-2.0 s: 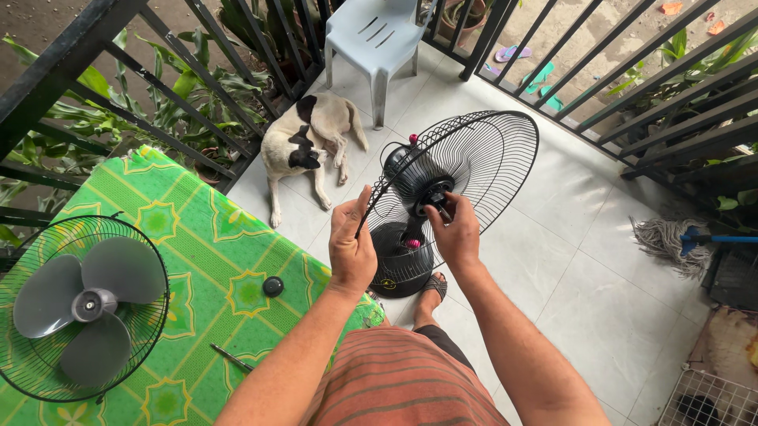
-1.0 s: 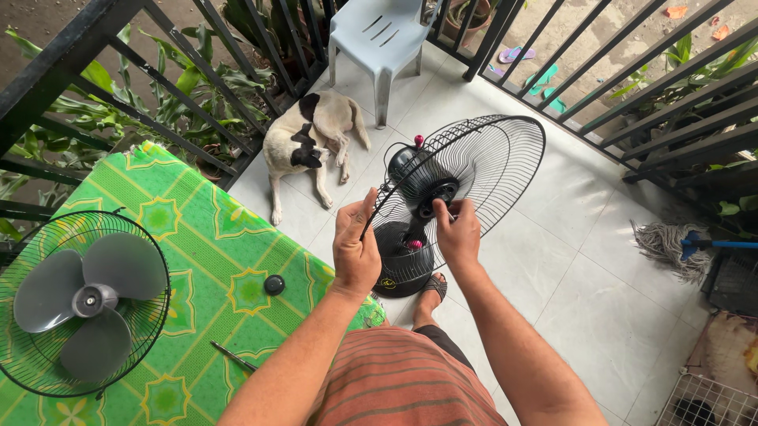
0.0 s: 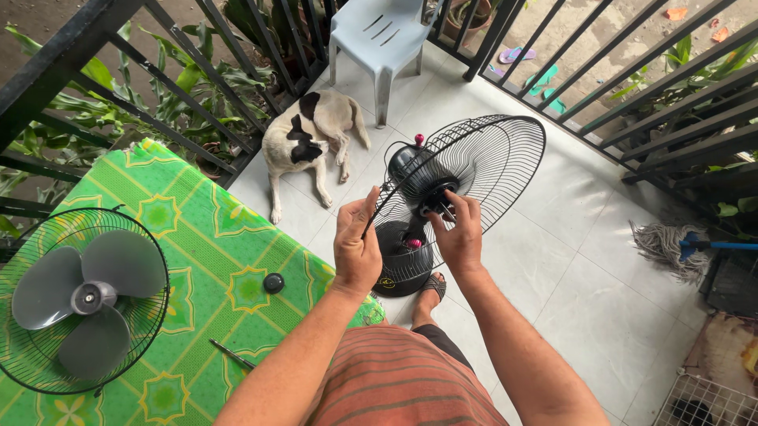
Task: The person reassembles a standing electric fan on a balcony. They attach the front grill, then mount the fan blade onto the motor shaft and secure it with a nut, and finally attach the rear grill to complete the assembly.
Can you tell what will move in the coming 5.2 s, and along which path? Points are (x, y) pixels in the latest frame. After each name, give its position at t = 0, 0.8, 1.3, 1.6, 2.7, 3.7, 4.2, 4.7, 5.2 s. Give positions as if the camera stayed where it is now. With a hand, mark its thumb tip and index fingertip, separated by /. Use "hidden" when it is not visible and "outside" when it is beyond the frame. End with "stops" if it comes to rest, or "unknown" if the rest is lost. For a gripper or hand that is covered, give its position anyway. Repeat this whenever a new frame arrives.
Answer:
right hand: (428, 214)/(448, 192) (428, 215)/(447, 193) (438, 197)/(447, 204) (428, 212)/(450, 192) (430, 212)/(447, 192) (432, 213)/(443, 193) (441, 191)/(449, 199) (433, 213)/(445, 191) (442, 193)/(448, 203)

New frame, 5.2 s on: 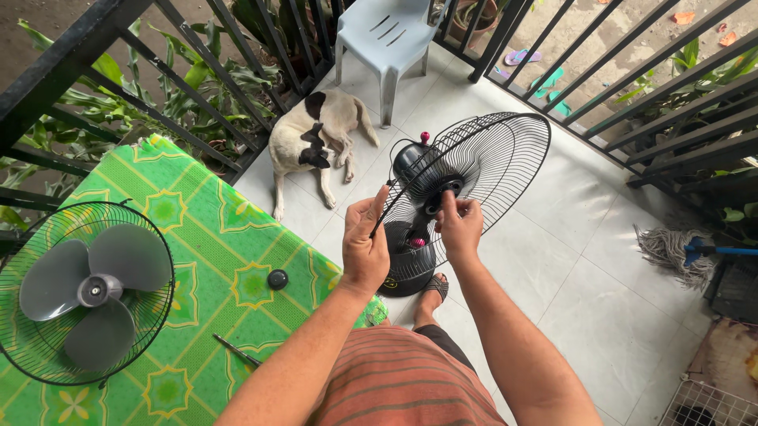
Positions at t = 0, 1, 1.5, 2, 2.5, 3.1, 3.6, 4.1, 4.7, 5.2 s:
right hand: (447, 193)/(452, 203) (450, 190)/(453, 204) (435, 211)/(453, 191) (439, 199)/(455, 198) (435, 208)/(462, 190) (441, 197)/(456, 196) (433, 214)/(465, 190) (435, 212)/(450, 189) (436, 202)/(457, 197) (442, 196)/(454, 200)

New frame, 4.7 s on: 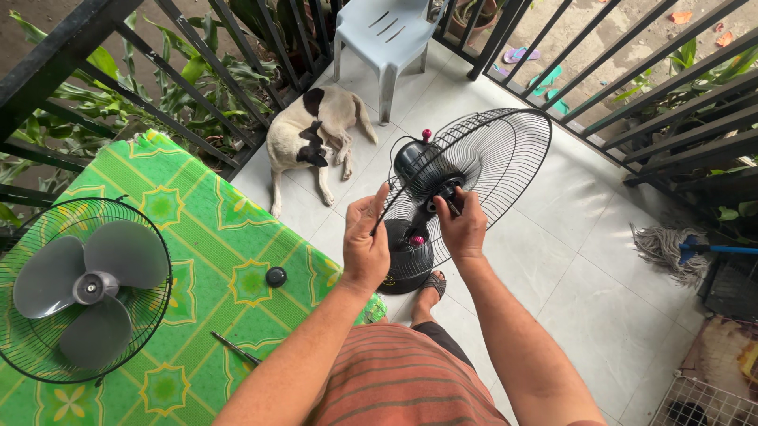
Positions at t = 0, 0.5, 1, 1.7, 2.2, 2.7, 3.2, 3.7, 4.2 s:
left hand: (381, 223)/(387, 188) (380, 221)/(380, 185) (386, 224)/(386, 184) (388, 225)/(388, 186) (387, 226)/(388, 188) (386, 225)/(388, 187) (386, 225)/(388, 186) (379, 225)/(381, 188) (372, 221)/(370, 196)
right hand: (436, 199)/(457, 194) (442, 193)/(454, 197) (446, 195)/(458, 192) (449, 195)/(466, 190) (442, 195)/(457, 191) (455, 188)/(450, 203) (439, 203)/(458, 188) (442, 191)/(448, 198) (427, 210)/(452, 195)

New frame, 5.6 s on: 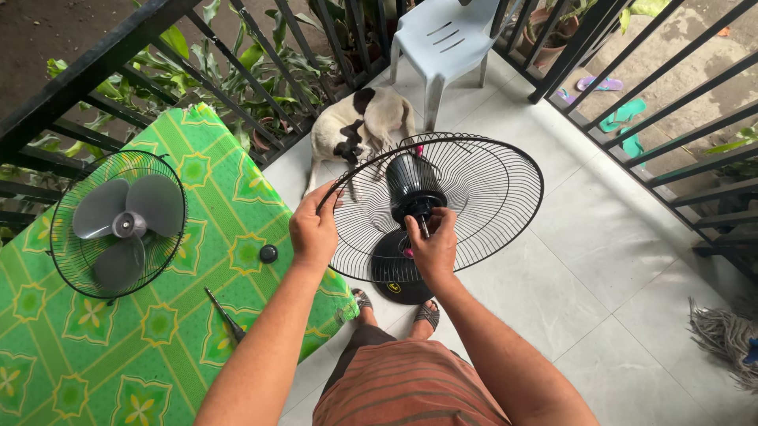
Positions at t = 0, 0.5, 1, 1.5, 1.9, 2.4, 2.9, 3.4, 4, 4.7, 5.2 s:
black grill locking ring: (422, 212) (415, 207) (406, 206) (412, 206) (414, 210) (415, 213) (415, 213) (415, 213) (415, 213) (431, 210) (430, 209)
black standing fan with wire rear grill: (430, 206) (437, 206) (450, 205) (450, 204) (449, 206) (450, 199) (450, 199) (450, 199) (450, 199) (442, 206) (443, 206)
left hand: (333, 195)/(334, 182) (338, 201)/(343, 185) (351, 201)/(354, 182) (350, 201)/(354, 182) (352, 200)/(353, 183) (310, 264)/(313, 252) (285, 320)/(293, 313) (240, 338)/(247, 332) (336, 275)/(331, 233) (346, 231)/(350, 214) (272, 247)/(281, 238)
right hand: (407, 219)/(434, 212) (426, 210)/(438, 214) (445, 205)/(449, 215) (456, 202)/(447, 212) (461, 216)/(444, 226) (401, 271)/(392, 293) (321, 297)/(328, 295) (296, 284)/(305, 283) (422, 272)/(441, 266) (423, 219)/(446, 207) (373, 263)/(369, 256)

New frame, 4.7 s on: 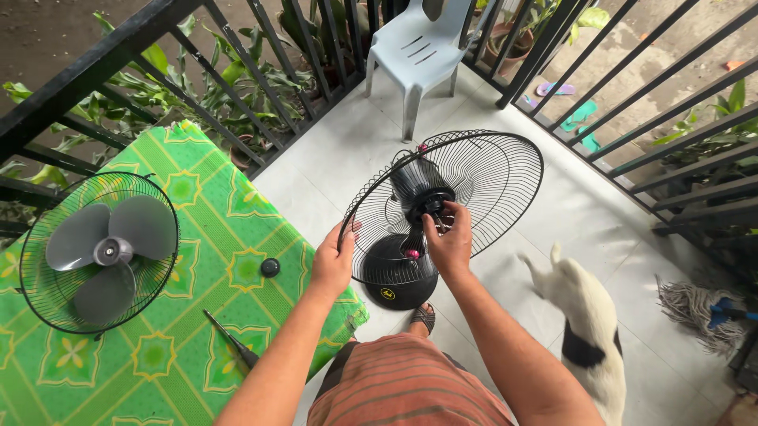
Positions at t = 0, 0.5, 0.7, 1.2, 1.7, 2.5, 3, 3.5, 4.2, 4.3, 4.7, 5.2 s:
grey three-blade fan propeller: (110, 251) (110, 251) (110, 251) (110, 251) (97, 248) (271, 311) (457, 290) (479, 281) (477, 262) (472, 261) (461, 249) (452, 240)
left hand: (352, 234)/(354, 218) (276, 258)/(283, 249) (227, 285)/(236, 279) (133, 286)/(155, 281) (118, 282)/(123, 279) (181, 350)/(190, 329) (430, 330)/(436, 297) (442, 253)/(449, 248) (448, 221)/(454, 232) (448, 224)/(454, 233) (417, 263)/(429, 251) (387, 191)/(390, 159)
right hand: (425, 217)/(445, 204) (388, 261)/(386, 254) (322, 306)/(312, 300) (275, 320)/(278, 313) (294, 320)/(298, 314) (314, 325)/(304, 304) (437, 317)/(481, 283) (475, 293)/(494, 273) (477, 277)/(470, 272) (478, 274)/(469, 271) (469, 264)/(459, 259) (465, 249)/(457, 248)

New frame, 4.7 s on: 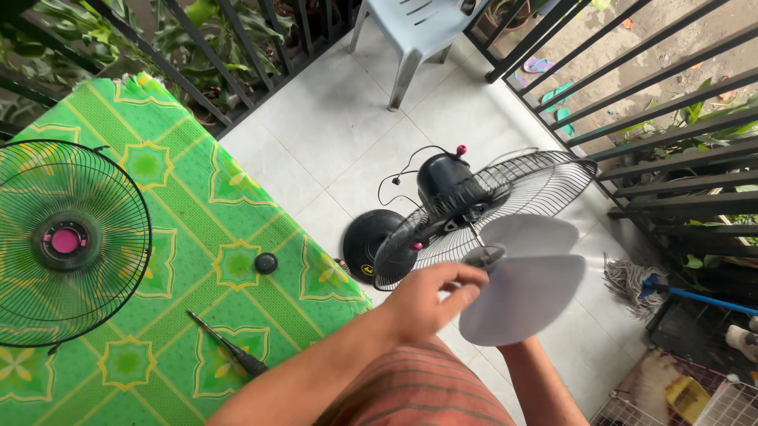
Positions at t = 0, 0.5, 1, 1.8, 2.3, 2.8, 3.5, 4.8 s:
grey three-blade fan propeller: (488, 260) (483, 253) (477, 247) (472, 234) (468, 231) (476, 226) (476, 226) (466, 229)
small black blade cap nut: (265, 263) (265, 263) (265, 263) (265, 263) (265, 263) (265, 263) (267, 259) (482, 258)
left hand: (466, 291)/(475, 276) (452, 222)/(451, 179) (442, 215)/(443, 182) (449, 217)/(446, 175) (429, 221)/(420, 169) (293, 290)/(290, 284) (276, 262)/(263, 249) (440, 250)/(428, 239)
right hand: (493, 274)/(480, 266) (493, 261)/(480, 256) (469, 262)/(494, 260) (452, 243)/(483, 236) (454, 251)/(483, 244) (405, 307)/(407, 304) (386, 327)/(389, 319) (473, 264)/(487, 248)

